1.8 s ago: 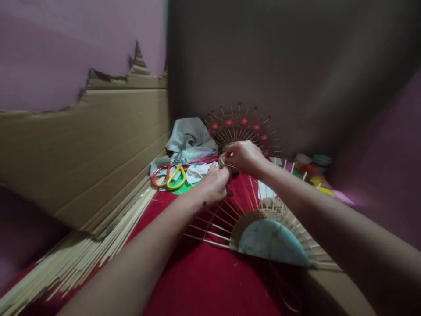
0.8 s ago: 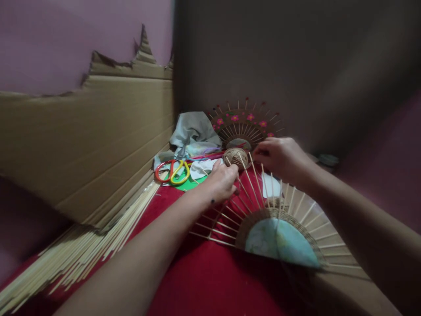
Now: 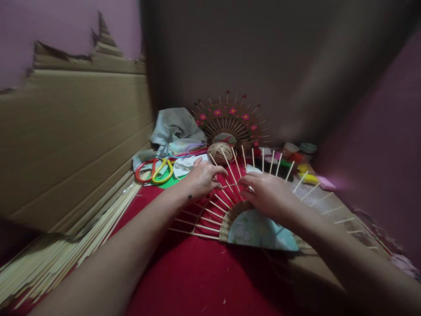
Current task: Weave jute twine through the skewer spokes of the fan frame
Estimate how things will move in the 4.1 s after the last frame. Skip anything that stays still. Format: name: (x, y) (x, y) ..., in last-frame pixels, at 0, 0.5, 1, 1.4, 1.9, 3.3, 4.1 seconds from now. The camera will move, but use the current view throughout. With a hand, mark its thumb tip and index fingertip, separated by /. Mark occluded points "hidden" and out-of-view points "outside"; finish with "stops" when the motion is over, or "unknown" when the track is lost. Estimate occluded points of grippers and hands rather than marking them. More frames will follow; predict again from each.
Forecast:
skewer fan frame with pale blue base: (255, 212) (254, 209) (253, 209) (254, 209) (255, 209) (264, 208) (262, 206)
strand of jute twine: (237, 183) (236, 182) (234, 181) (235, 181) (236, 180) (273, 197) (273, 196)
left hand: (222, 187)/(227, 178) (223, 187)/(226, 179) (224, 187)/(226, 180) (225, 183)/(228, 179) (219, 177)/(227, 173) (247, 179)/(240, 185) (248, 179)/(243, 181)
right hand: (244, 188)/(239, 188) (241, 180)/(237, 182) (242, 179)/(236, 182) (243, 179)/(235, 182) (243, 179)/(238, 180) (288, 195)/(278, 197) (286, 196)/(276, 195)

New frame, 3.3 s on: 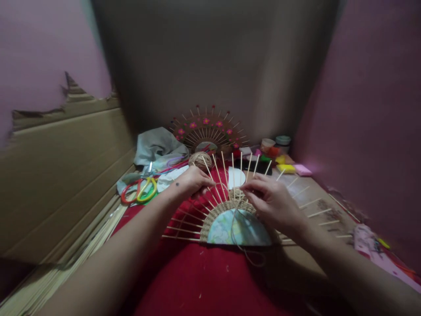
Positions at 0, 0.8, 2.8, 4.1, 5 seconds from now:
skewer fan frame with pale blue base: (234, 206) (235, 205) (226, 203) (221, 205) (219, 205)
strand of jute twine: (238, 195) (241, 194) (232, 231) (216, 165) (221, 176)
left hand: (217, 183)/(211, 189) (218, 183)/(216, 185) (209, 183)/(208, 187) (206, 184)/(206, 189) (204, 189)/(202, 191)
right hand: (247, 191)/(240, 194) (250, 192)/(243, 192) (320, 235)/(311, 226) (220, 167)/(218, 174) (195, 148)/(196, 150)

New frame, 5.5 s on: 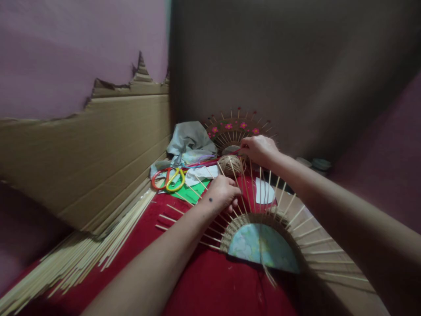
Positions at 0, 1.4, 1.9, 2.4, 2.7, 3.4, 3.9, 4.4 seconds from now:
strand of jute twine: (261, 189) (243, 267) stops
pink hot glue gun: hidden hidden hidden (344, 217) (295, 205) (290, 209) (288, 210) (301, 209)

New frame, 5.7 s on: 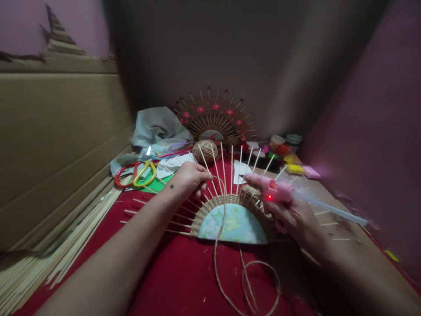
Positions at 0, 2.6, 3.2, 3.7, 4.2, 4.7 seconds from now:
skewer fan frame with pale blue base: (230, 199) (232, 198) (220, 201) (230, 201) stops
strand of jute twine: (216, 246) (216, 247) (218, 245) (233, 231) (227, 221) (227, 221)
pink hot glue gun: (275, 190) (406, 274) (412, 273) stops
left hand: (213, 177)/(212, 181) (213, 176)/(209, 181) (212, 177)/(210, 182) (211, 177)/(208, 183) (213, 177)/(210, 180) (218, 169)/(221, 164)
right hand: (264, 199)/(255, 182) (368, 255)/(356, 238) (226, 199)/(228, 197) (232, 182)/(227, 184) (232, 171)/(230, 172) (235, 170)/(234, 170)

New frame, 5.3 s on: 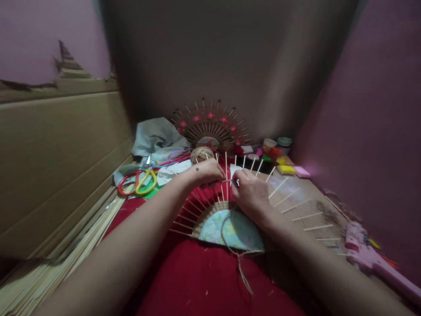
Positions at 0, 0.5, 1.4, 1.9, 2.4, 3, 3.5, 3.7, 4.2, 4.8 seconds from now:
strand of jute twine: (222, 225) (223, 225) (266, 194) (249, 170) (241, 167) (258, 180) (245, 185) (242, 184) (240, 183) (237, 182)
left hand: (221, 182)/(225, 186) (229, 180)/(225, 184) (226, 180)/(222, 184) stops
right hand: (233, 180)/(235, 182) (234, 182)/(235, 183) (256, 171)/(254, 175) (237, 149)/(238, 151) (239, 150)/(238, 150) (258, 176)/(262, 182) (250, 203)/(250, 187) (244, 190)/(249, 187) (248, 181)/(246, 185) (245, 183)/(242, 187)

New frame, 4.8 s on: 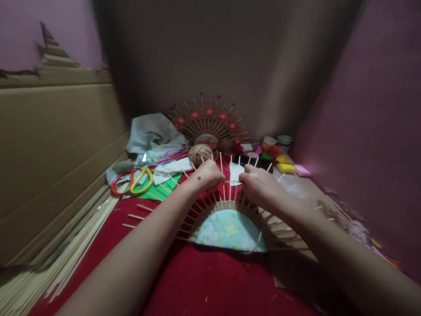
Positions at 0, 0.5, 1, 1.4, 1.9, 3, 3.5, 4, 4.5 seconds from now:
strand of jute twine: (237, 181) (238, 181) (260, 184) (264, 187) (264, 187) (274, 169) (249, 152) (265, 156) (263, 199)
left hand: (223, 180)/(221, 186) (224, 180)/(222, 186) (224, 165)/(225, 169) (242, 177)/(239, 183) (246, 181)/(237, 181) (241, 177)/(235, 179) (237, 176)/(234, 179) stops
right hand: (245, 182)/(242, 186) (244, 176)/(240, 180) (269, 185)/(264, 191) (274, 186)/(268, 189) (273, 186)/(268, 190) (281, 170)/(286, 181) (252, 141)/(251, 145) (272, 155)/(270, 160) (274, 204)/(272, 212)

